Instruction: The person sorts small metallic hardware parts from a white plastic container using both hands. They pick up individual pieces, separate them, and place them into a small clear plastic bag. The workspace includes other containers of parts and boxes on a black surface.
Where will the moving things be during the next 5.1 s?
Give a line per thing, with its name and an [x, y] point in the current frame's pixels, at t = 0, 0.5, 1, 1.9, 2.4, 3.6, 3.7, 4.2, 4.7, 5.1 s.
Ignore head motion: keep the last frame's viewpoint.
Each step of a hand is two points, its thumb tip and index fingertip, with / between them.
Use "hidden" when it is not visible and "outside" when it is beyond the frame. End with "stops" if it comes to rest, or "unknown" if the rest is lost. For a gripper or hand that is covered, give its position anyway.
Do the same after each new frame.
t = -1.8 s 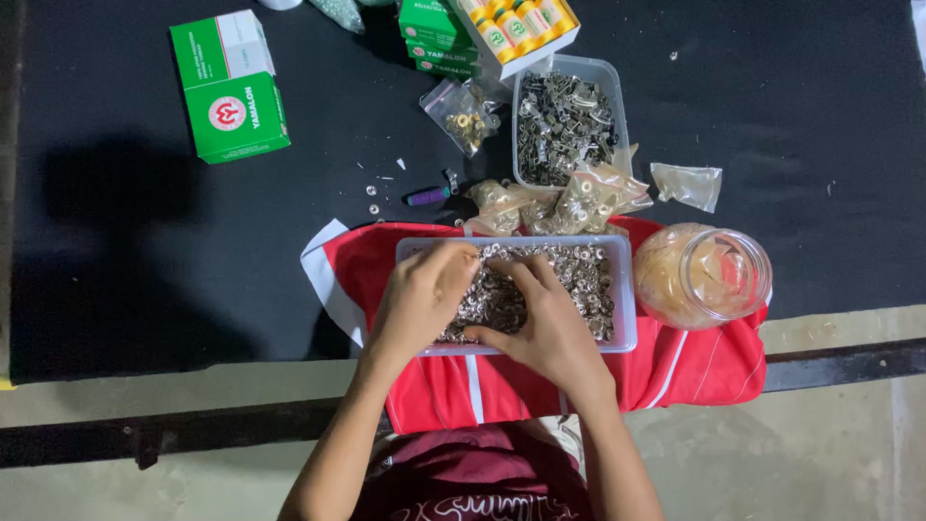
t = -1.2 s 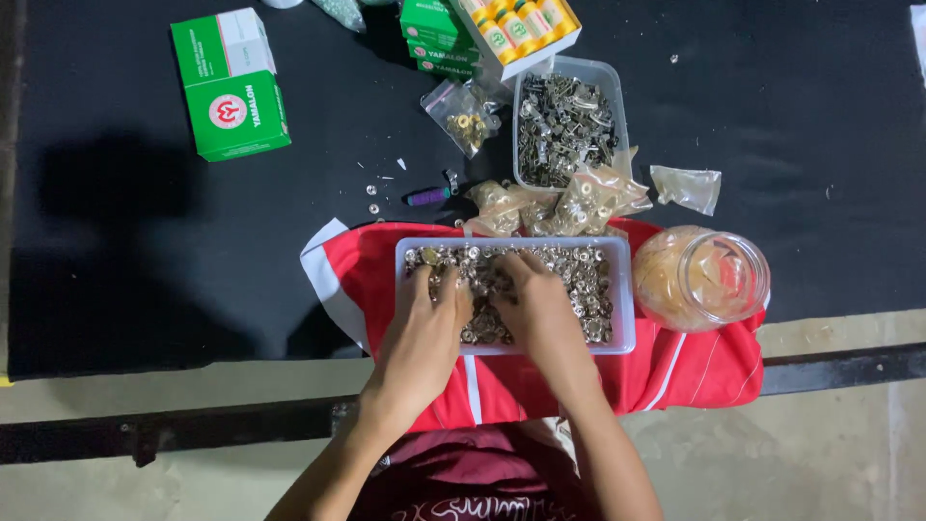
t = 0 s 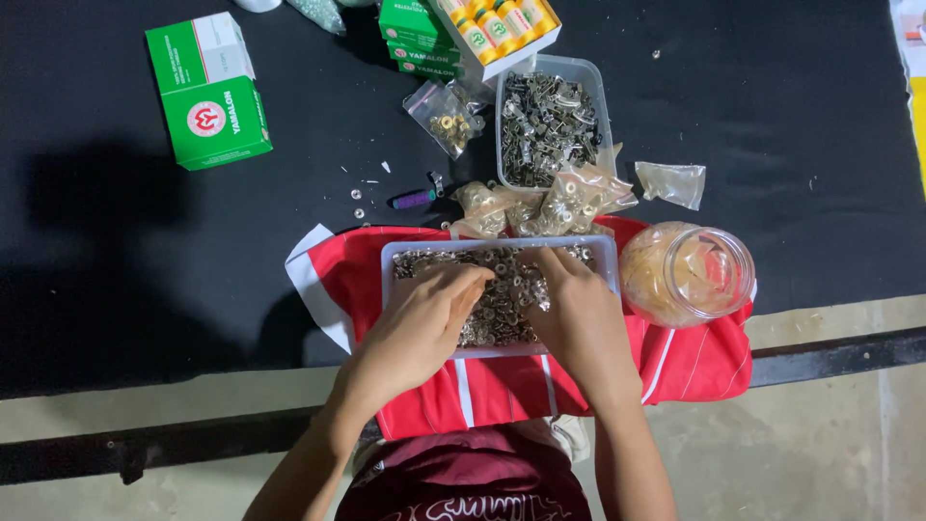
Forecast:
small clear plastic bag: [466, 300] [471, 314] [468, 304] [463, 301] [454, 285] [452, 280] [450, 278] [462, 275] [451, 277] [449, 277]
left hand: [474, 297]/[491, 273] [492, 339]/[492, 303] [458, 305]/[473, 289] [453, 308]/[457, 284] [468, 278]/[469, 265] [466, 268]/[483, 259] [465, 262]/[480, 253] [494, 269]/[503, 254] [478, 285]/[486, 258] [468, 287]/[485, 255]
right hand: [545, 312]/[523, 263] [520, 296]/[518, 277] [486, 306]/[483, 270] [543, 300]/[528, 277] [510, 299]/[502, 284] [500, 313]/[508, 253] [500, 316]/[506, 257] [495, 305]/[504, 254] [506, 308]/[504, 269] [509, 297]/[508, 265]

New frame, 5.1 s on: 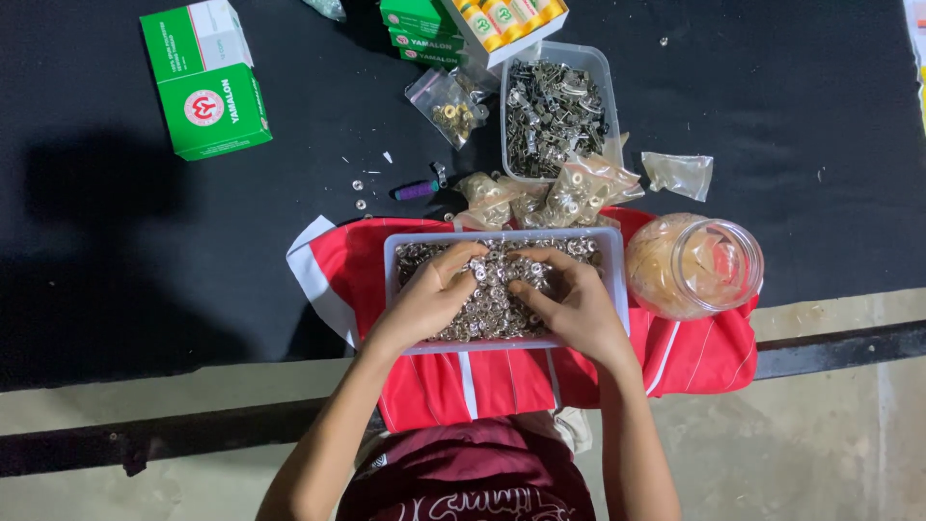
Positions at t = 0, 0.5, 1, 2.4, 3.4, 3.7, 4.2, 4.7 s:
small clear plastic bag: [454, 271] [456, 271] [454, 270] [476, 299] [462, 285] stops
left hand: [474, 281]/[491, 248] [492, 288]/[495, 257] [479, 285]/[485, 251] [514, 306]/[503, 301] [506, 291]/[510, 266] [508, 295]/[511, 272] [504, 291]/[510, 274] [477, 304]/[488, 280]
right hand: [515, 291]/[514, 259] [509, 304]/[511, 262] [517, 291]/[515, 262] [505, 310]/[518, 297] [514, 301]/[512, 282] [516, 294]/[512, 284] [524, 287]/[526, 282] [467, 320]/[475, 297]

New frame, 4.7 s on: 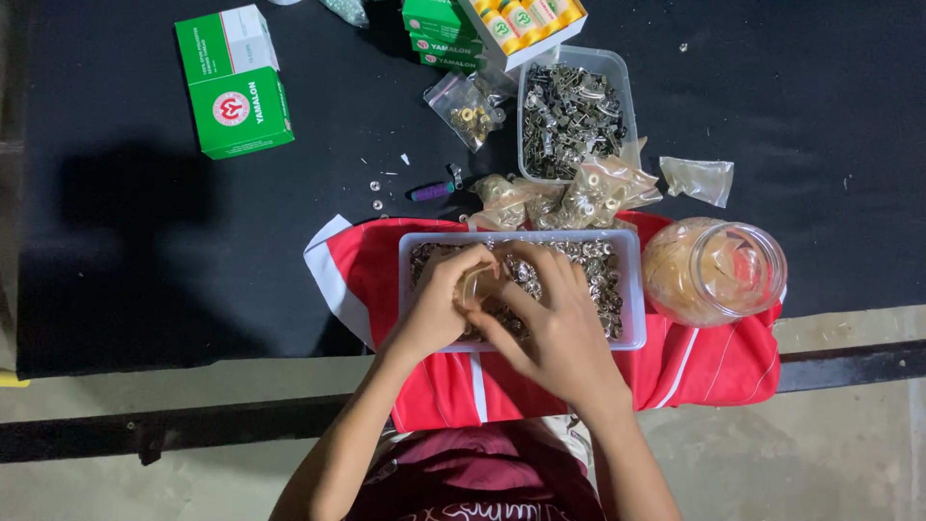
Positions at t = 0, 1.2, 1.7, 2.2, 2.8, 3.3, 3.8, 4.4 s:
left hand: [488, 301]/[501, 277] [497, 262]/[504, 255] [495, 291]/[495, 264] [476, 270]/[489, 251] [495, 297]/[503, 282] [505, 286]/[515, 275] [508, 287]/[519, 284] [511, 288]/[513, 281]
right hand: [478, 314]/[487, 291] [514, 268]/[531, 256] [531, 289]/[538, 282] [532, 289]/[513, 278] [534, 277]/[538, 272] [521, 292]/[518, 269] [524, 289]/[525, 276] [517, 298]/[515, 284]

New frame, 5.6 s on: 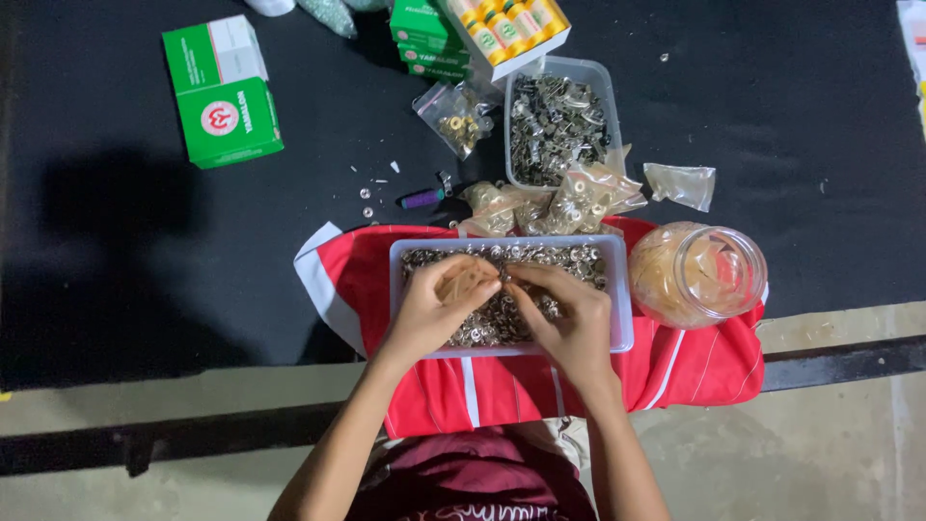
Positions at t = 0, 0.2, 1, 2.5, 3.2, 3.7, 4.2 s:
small silver snap fastener: [505, 278] [500, 281] [504, 291] [499, 290] [501, 294] [499, 297] [520, 283]
left hand: [498, 284]/[499, 272] [501, 291]/[499, 274] [498, 294]/[496, 279] [497, 293]/[501, 282] [498, 297]/[504, 282] [499, 307]/[498, 286] [505, 289]/[502, 276]
right hand: [506, 288]/[505, 275] [504, 297]/[502, 287] [501, 302]/[511, 288] [499, 300]/[503, 288] [505, 301]/[507, 291] [496, 310]/[500, 298] [526, 286]/[526, 283]

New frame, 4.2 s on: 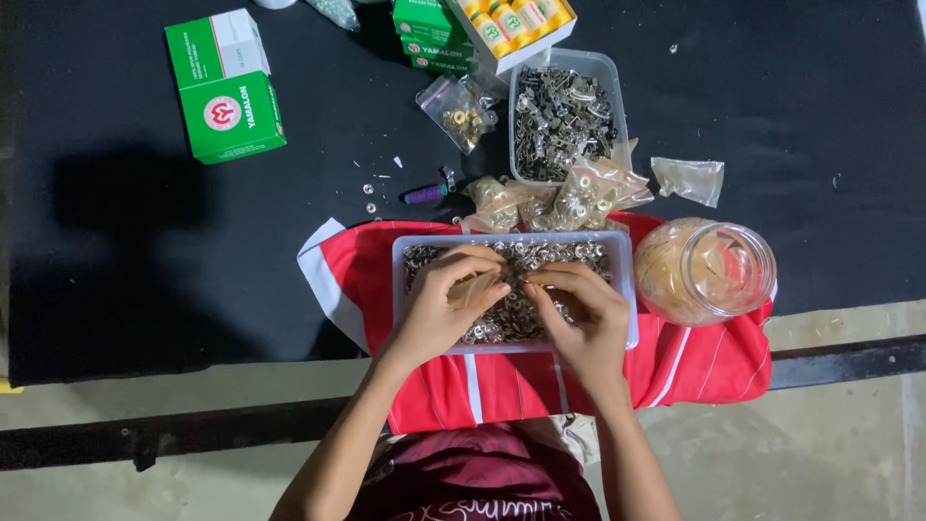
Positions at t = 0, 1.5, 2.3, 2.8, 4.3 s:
small clear plastic bag: [472, 288] [479, 299] [406, 287] [456, 245] [440, 243]
left hand: [508, 287]/[506, 273] [502, 313]/[505, 290] [418, 296]/[423, 252] [487, 257]/[491, 234] [452, 258]/[475, 201]
right hand: [530, 284]/[530, 281] [493, 295]/[494, 297] [498, 319]/[539, 268] [477, 311]/[494, 267] [500, 288]/[488, 278]

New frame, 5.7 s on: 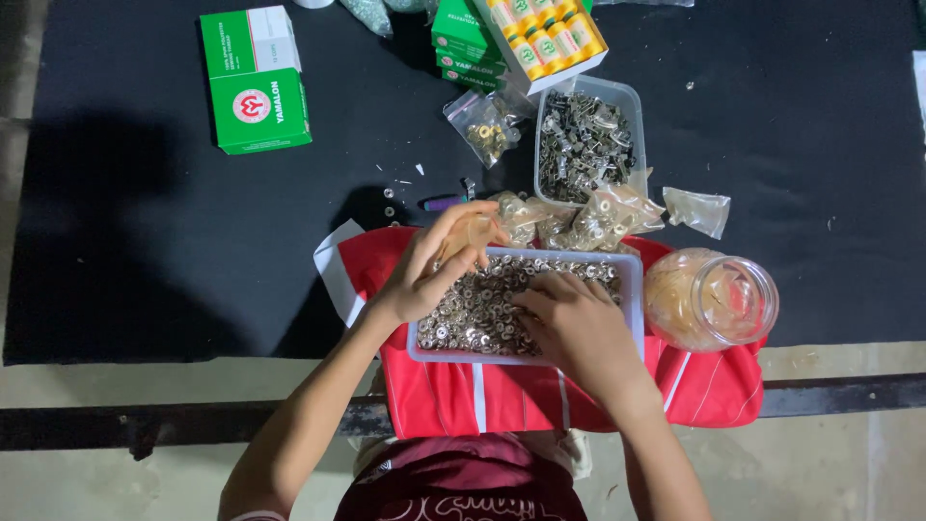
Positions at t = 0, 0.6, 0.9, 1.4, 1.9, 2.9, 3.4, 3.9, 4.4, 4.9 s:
small clear plastic bag: [467, 239] [500, 250] [485, 242] [494, 246] [487, 243] [494, 269] [487, 268] [486, 270] stops
small silver snap fastener: hidden hidden hidden hidden hidden hidden [541, 281] [525, 282] stops
left hand: [474, 256]/[495, 210] [503, 266]/[518, 237] [488, 250]/[508, 220] [503, 256]/[519, 226] [495, 251]/[509, 219] [502, 284]/[526, 250] [511, 282]/[530, 250] [511, 283]/[526, 253] [514, 283]/[539, 252] [502, 276]/[532, 257]
right hand: [527, 321]/[520, 306] [532, 333]/[560, 284] [521, 332]/[511, 289] [526, 306]/[525, 278] [526, 283]/[524, 275] [541, 298]/[536, 286] [539, 291]/[538, 277] [531, 288]/[530, 277] [525, 295]/[534, 278] [528, 292]/[527, 272]

